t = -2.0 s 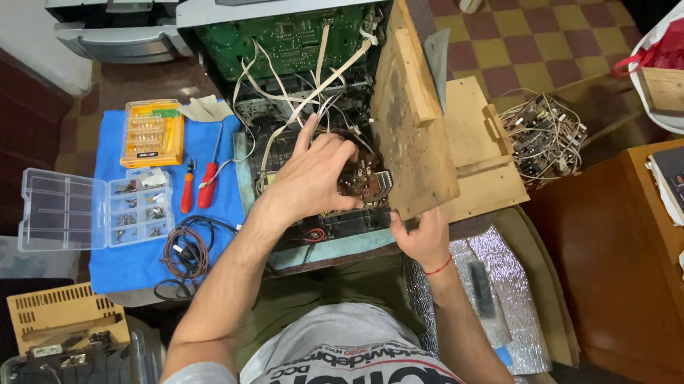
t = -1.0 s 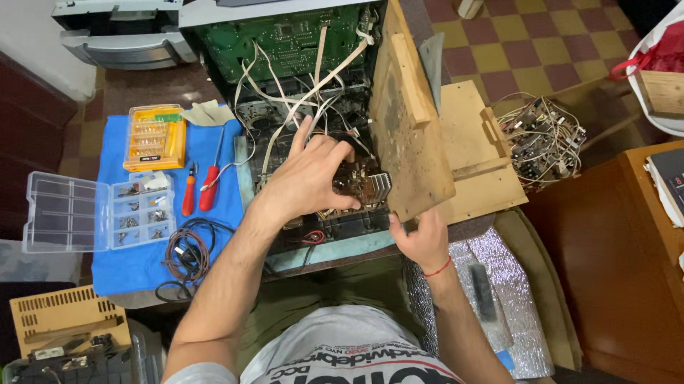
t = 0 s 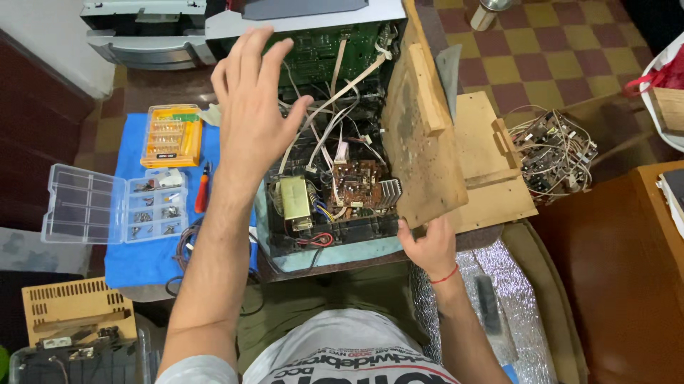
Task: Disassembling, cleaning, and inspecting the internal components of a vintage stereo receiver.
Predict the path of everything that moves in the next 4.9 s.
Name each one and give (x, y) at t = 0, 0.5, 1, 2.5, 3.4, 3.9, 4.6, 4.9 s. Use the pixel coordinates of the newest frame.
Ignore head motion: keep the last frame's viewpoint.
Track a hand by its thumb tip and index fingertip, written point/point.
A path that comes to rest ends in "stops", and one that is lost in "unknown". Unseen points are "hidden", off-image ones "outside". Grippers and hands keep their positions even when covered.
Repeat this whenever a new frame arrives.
small brown circuit board: (358, 183) (358, 183) (358, 183) (358, 183) (365, 189) (366, 188) (372, 180) (377, 173)
left hand: (308, 102)/(290, 48) (319, 101)/(305, 61) (377, 180)/(385, 156) (413, 119)/(419, 63) (354, 214)/(358, 172) (355, 219)/(362, 170) (375, 217)/(372, 163) (385, 209)/(382, 158)
right hand: (401, 222)/(420, 203) (399, 223)/(417, 207) (405, 226)/(422, 206) (402, 225)/(423, 228) (409, 226)/(419, 205) (403, 229)/(414, 211) (409, 229)/(422, 206) (407, 229)/(418, 212)

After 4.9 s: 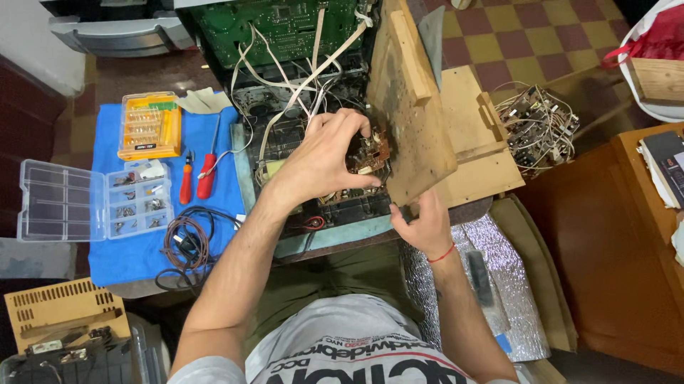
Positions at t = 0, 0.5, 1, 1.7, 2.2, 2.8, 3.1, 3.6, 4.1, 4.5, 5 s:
small brown circuit board: (366, 153) (361, 162) (359, 168) (361, 170) (359, 168) (359, 159) (357, 129) (365, 128) (363, 137) (364, 160) (364, 172)
left hand: (376, 186)/(370, 135) (362, 195)/(359, 142) (356, 197)/(355, 146) (360, 179)/(361, 158) (348, 183)/(350, 158) (346, 180)/(348, 158) (345, 128)/(343, 121) (357, 140)/(354, 126) (363, 164)/(362, 135) (356, 179)/(358, 154) (357, 193)/(352, 167)
right hand: (399, 208)/(408, 190) (401, 208)/(410, 184) (400, 208)/(410, 185) (396, 207)/(410, 202) (391, 209)/(411, 205) (390, 208)/(411, 207) (391, 207)/(412, 205) (397, 206)/(409, 200) (397, 208)/(408, 196) (402, 207)/(414, 184) (399, 211)/(413, 191)

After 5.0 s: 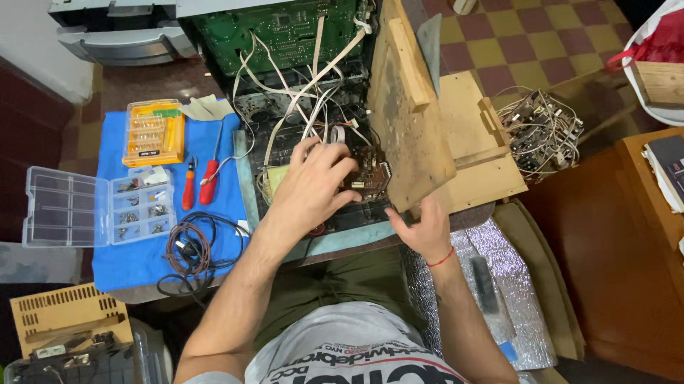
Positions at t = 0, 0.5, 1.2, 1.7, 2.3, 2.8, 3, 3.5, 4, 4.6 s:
stained fiberboard side panel: (408, 115) (406, 116) (401, 110) (401, 114) (436, 93) (480, 114) (483, 118) (463, 131) stops
left hand: (356, 197)/(352, 172) (370, 170)/(373, 155) (424, 177)/(443, 146) (401, 178)/(407, 158) (386, 175)/(390, 164) (415, 198)/(422, 190) (443, 218)/(453, 207) (440, 214)/(444, 205) (422, 220)/(424, 216) (417, 221)/(420, 217)
right hand: (400, 215)/(414, 196) (399, 215)/(412, 209) (393, 214)/(408, 197) (396, 202)/(411, 194) (422, 175)/(431, 183) (482, 179)/(489, 178) (484, 181)/(491, 179) (468, 181)/(471, 182) (474, 193)/(461, 216) (446, 214)/(455, 211)

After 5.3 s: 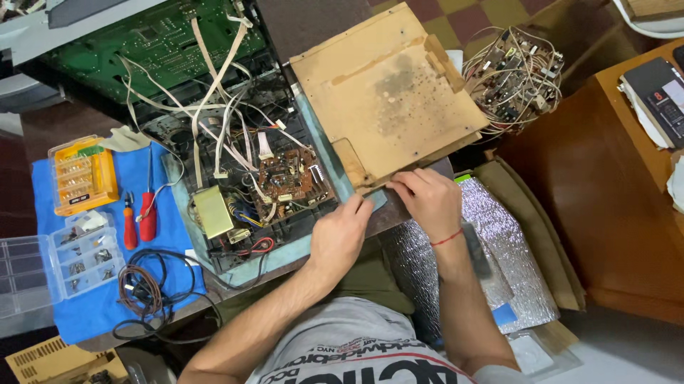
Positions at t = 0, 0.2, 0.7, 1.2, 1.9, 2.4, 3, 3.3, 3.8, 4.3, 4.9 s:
stained fiberboard side panel: (387, 96) (386, 91) (382, 81) (381, 74) (384, 76) (381, 68) (374, 61) stops
pale teal cloth: (321, 229) (348, 193) (352, 187) (350, 185) (348, 179) (340, 168) (333, 155) (326, 152) (244, 269) stops
left hand: (361, 214)/(364, 212) (367, 219)/(368, 214) (363, 219)/(369, 212) (371, 220)/(372, 210) (369, 214)/(381, 199) (377, 211)/(378, 202) (382, 189)/(366, 167) (377, 190)/(351, 168) (378, 220)/(381, 201) (172, 271)/(176, 257) (139, 289)/(138, 271)
right hand: (389, 181)/(393, 182) (390, 176)/(393, 175) (395, 162)/(400, 159) (413, 139)/(420, 144) (448, 123)/(448, 124) (447, 108)/(448, 112) (388, 154)/(386, 148) (383, 161)/(379, 145) (369, 170)/(364, 164) (316, 219)/(300, 217) (193, 264)/(168, 257)

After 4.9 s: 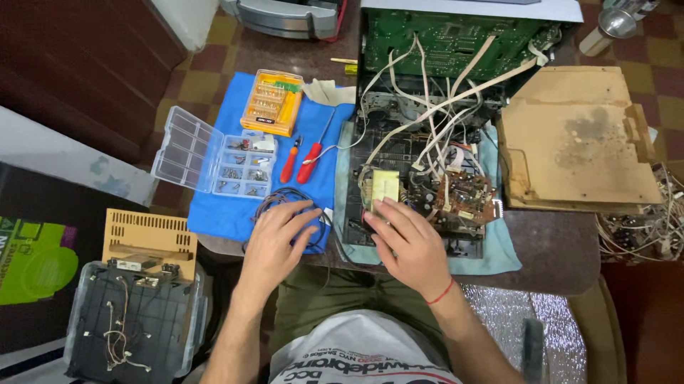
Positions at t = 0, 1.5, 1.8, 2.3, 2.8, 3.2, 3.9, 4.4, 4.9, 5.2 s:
coiled brown and black cables: (286, 213) (292, 210) (332, 200) (376, 193) (398, 169) (384, 165) (404, 165) (395, 164) stops
left hand: (313, 226)/(321, 211) (272, 243)/(276, 244) (316, 233)/(319, 232) (290, 219)/(313, 200) (312, 240)/(314, 244) (352, 189)/(354, 151) (381, 170)/(386, 156) (352, 155)/(365, 139) (321, 145)/(334, 133) (334, 154)/(340, 141)
right hand: (373, 231)/(364, 215) (297, 228)/(306, 177) (327, 225)/(349, 163) (396, 190)/(394, 167) (419, 172)/(427, 143) (403, 156)/(410, 122) (487, 172)/(480, 161) (519, 193)/(521, 182) (519, 187)/(513, 171) (506, 184)/(497, 166)

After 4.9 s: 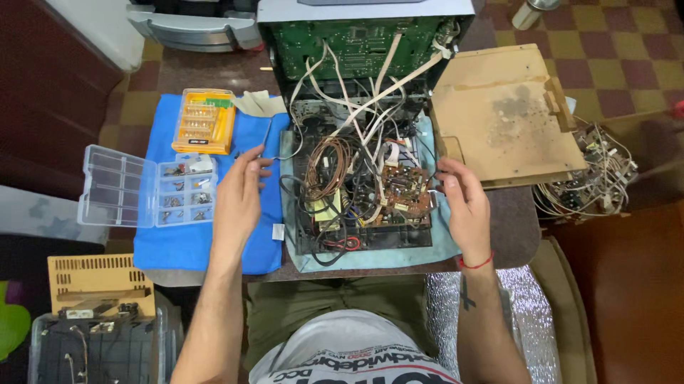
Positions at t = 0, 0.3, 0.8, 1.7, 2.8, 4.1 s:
thin white wire: (298, 146) (299, 145) (305, 137) (328, 108) stops
left hand: (251, 163)/(264, 148) (276, 165)/(280, 151) (270, 143)/(273, 137) (355, 169)/(366, 157) (283, 224)/(287, 220) (297, 157)/(289, 161)
right hand: (449, 175)/(444, 160) (437, 174)/(428, 158) (437, 177)/(425, 162) (444, 181)/(436, 167) (436, 189)/(435, 174) (442, 162)/(426, 152)

